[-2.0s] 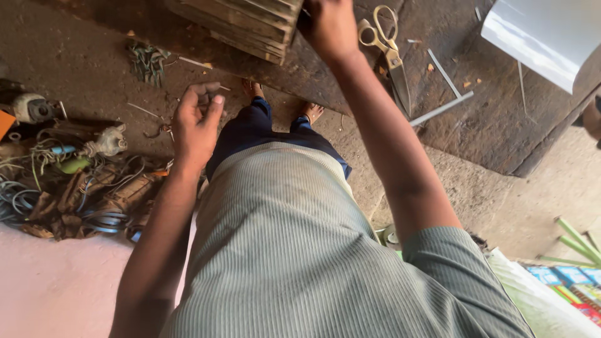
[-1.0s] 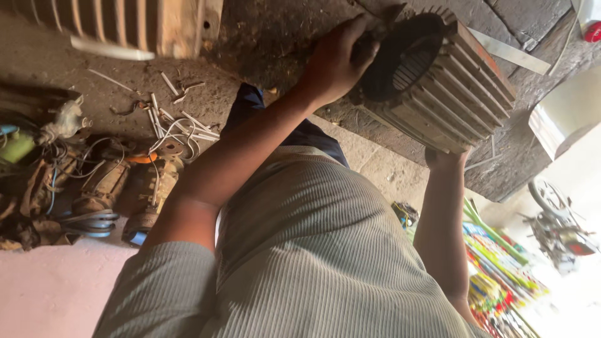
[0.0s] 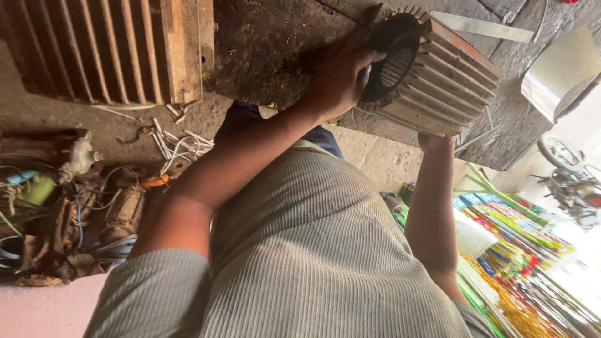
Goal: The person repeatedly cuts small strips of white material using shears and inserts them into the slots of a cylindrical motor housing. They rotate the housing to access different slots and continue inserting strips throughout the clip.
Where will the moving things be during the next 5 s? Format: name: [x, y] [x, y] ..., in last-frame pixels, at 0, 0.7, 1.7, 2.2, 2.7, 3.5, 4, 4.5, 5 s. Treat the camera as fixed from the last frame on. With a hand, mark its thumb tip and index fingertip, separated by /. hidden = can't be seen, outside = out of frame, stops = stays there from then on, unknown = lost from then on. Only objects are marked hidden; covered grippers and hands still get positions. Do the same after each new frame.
small finned motor housing with orange mark: [430, 73] [441, 82] [411, 92] [413, 88] [409, 78] [427, 79] [416, 70] stops
left hand: [369, 70]/[378, 56] [417, 65]/[411, 12] [367, 21]/outside [376, 23]/outside [359, 11]/outside [357, 12]/outside [357, 11]/[364, 8] [363, 18]/[366, 14] outside/[364, 6]
right hand: [451, 101]/[443, 80] [426, 90]/[412, 80] [402, 93]/[399, 70] [397, 94]/[396, 70] [395, 100]/[397, 78] [401, 99]/[407, 81] [403, 89]/[415, 75] [397, 89]/[410, 76] [403, 102]/[415, 89]

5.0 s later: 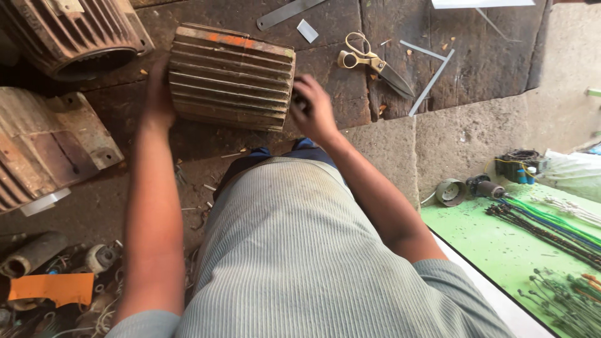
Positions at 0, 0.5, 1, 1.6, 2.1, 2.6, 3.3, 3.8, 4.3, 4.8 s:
small finned motor housing with orange mark: [232, 79] [240, 94] stops
brass-handled shears: [377, 65] [373, 51] [359, 68] [384, 101] [368, 148] [370, 153] [377, 98] [439, 125] stops
white insulation strip: hidden [134, 53] [222, 157] [313, 102] [325, 114] [324, 106] [324, 106] [359, 108] [359, 114] [366, 112]
left hand: [176, 56]/[196, 56] [111, 60]/[100, 67] [198, 126]/[210, 132] [316, 105]/[314, 88] [342, 116]/[327, 108] [337, 111]/[327, 106] [340, 106]/[322, 96] [359, 116]/[354, 106] [358, 119]/[357, 109] [369, 109]/[365, 103]
right hand: [292, 99]/[290, 83] [372, 59]/[378, 49] [363, 92]/[358, 78] [377, 141]/[366, 137] [381, 177]/[375, 159] [374, 174]/[379, 157] [372, 107]/[386, 105] [372, 109]/[372, 100] [367, 118]/[372, 112] [375, 103]/[377, 97]

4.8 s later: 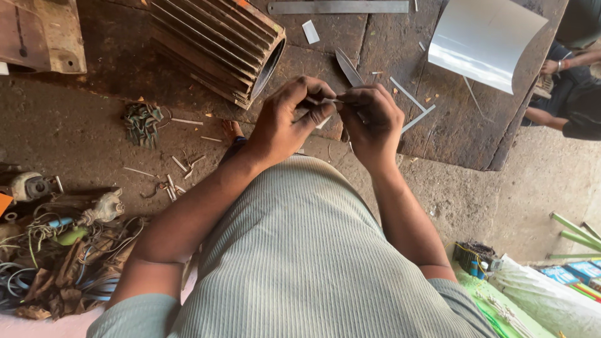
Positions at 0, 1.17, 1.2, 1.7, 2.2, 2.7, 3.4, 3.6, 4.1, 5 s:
small finned motor housing with orange mark: [218, 47] [218, 47] [218, 47] [218, 47] [218, 47] [218, 47] [218, 47] [218, 47] [224, 68] [223, 67]
brass-handled shears: [351, 75] [351, 75] [351, 75] [358, 92] [329, 81] [335, 85] [355, 86] stops
white insulation strip: [327, 108] [343, 106] [346, 99] [298, 73] [294, 73] [292, 74] [303, 108] [289, 111] hidden hidden
left hand: [329, 105]/[327, 98] [343, 94]/[342, 93] [341, 88]/[339, 88] [312, 99]/[320, 82] [315, 101]/[317, 89] [313, 98]/[317, 91] [290, 101]/[290, 95] [271, 105]/[269, 99] [237, 131]/[234, 122] [230, 130]/[227, 121]
right hand: [339, 104]/[341, 98] [355, 107]/[357, 100] [358, 109]/[359, 100] [366, 122]/[351, 114] [328, 84]/[337, 72] [332, 86]/[336, 75] [299, 114]/[305, 91] [286, 120]/[290, 96] [260, 69]/[265, 49] [267, 70]/[273, 52]

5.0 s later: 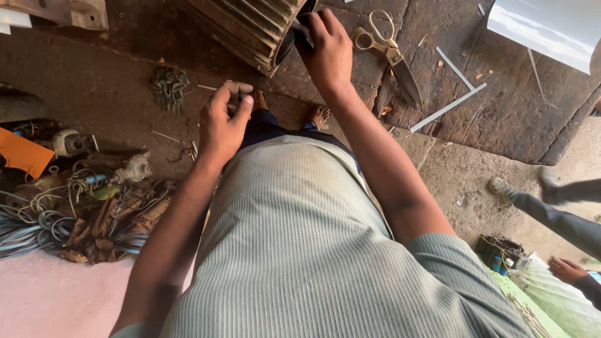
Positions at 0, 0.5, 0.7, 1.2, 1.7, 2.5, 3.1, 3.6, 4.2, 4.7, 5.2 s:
small finned motor housing with orange mark: [246, 26] [248, 17] [253, 10] [303, 21] [295, 18] outside outside outside outside outside outside
left hand: [250, 99]/[248, 89] [215, 63]/[215, 56] [188, 38]/[187, 29] outside outside outside outside outside outside outside outside
right hand: [295, 33]/[303, 11] [301, 31]/[299, 13] [306, 42]/[306, 25] [343, 73]/[356, 62] [333, 68]/[342, 56] [335, 76]/[348, 64] [309, 55]/[307, 45] [295, 45]/[297, 25] [280, 32]/[286, 4] [291, 33]/[297, 14] [290, 44]/[292, 31]

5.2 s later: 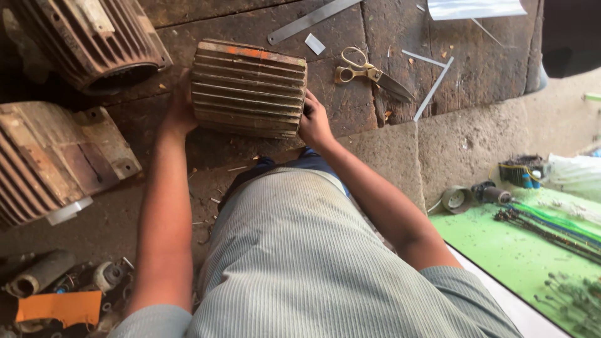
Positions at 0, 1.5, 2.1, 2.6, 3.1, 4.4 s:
small finned motor housing with orange mark: [249, 89] [244, 90] [254, 90] [390, 33] [447, 20] [447, 14]
brass-handled shears: [373, 73] [342, 22] [387, 43] [454, 38] outside hidden
white insulation strip: hidden [203, 59] [202, 64] outside outside [327, 24]
steel ruler: [312, 19] [334, 3] [350, 9] [426, 3] hidden hidden
left hand: [215, 84]/[216, 74] [182, 83]/[170, 74] [195, 82]/[199, 78] [347, 3]/outside outside outside
right hand: [290, 106]/[286, 95] [349, 35]/[352, 2] [386, 58]/[403, 52] [459, 54]/[473, 39] [474, 52]/[484, 40] outside

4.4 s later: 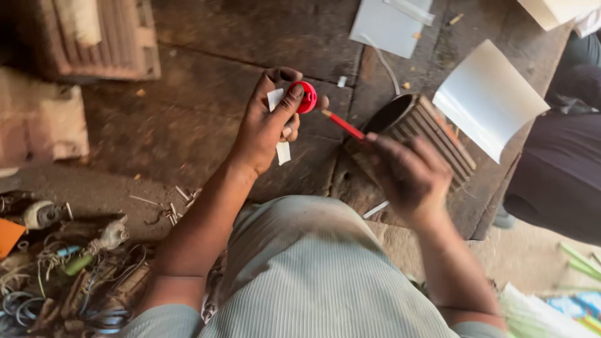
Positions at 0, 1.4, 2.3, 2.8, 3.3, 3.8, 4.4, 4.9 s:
white insulation strip: [279, 127] [170, 172] [161, 183] [185, 171] [196, 170] [196, 177] [216, 155] [305, 151]
round red pencil sharpener: [301, 97] [181, 171] [171, 190] [194, 181] [202, 175] [204, 181] [231, 166] [309, 164]
red pencil: [349, 129] [203, 191] [212, 202] [217, 198] [217, 191] [220, 191] [251, 185] [336, 171]
left hand: [297, 91]/[298, 86] [188, 176]/[188, 155] [182, 185]/[193, 169] [207, 178]/[217, 169] [216, 172]/[223, 159] [216, 174]/[227, 162] [228, 146]/[238, 143] [317, 155]/[314, 147]
right hand: [382, 148]/[382, 141] [220, 201]/[225, 190] [219, 200]/[229, 202] [234, 201]/[235, 202] [227, 201]/[235, 193] [230, 197]/[236, 188] [268, 194]/[254, 199] [335, 186]/[339, 174]

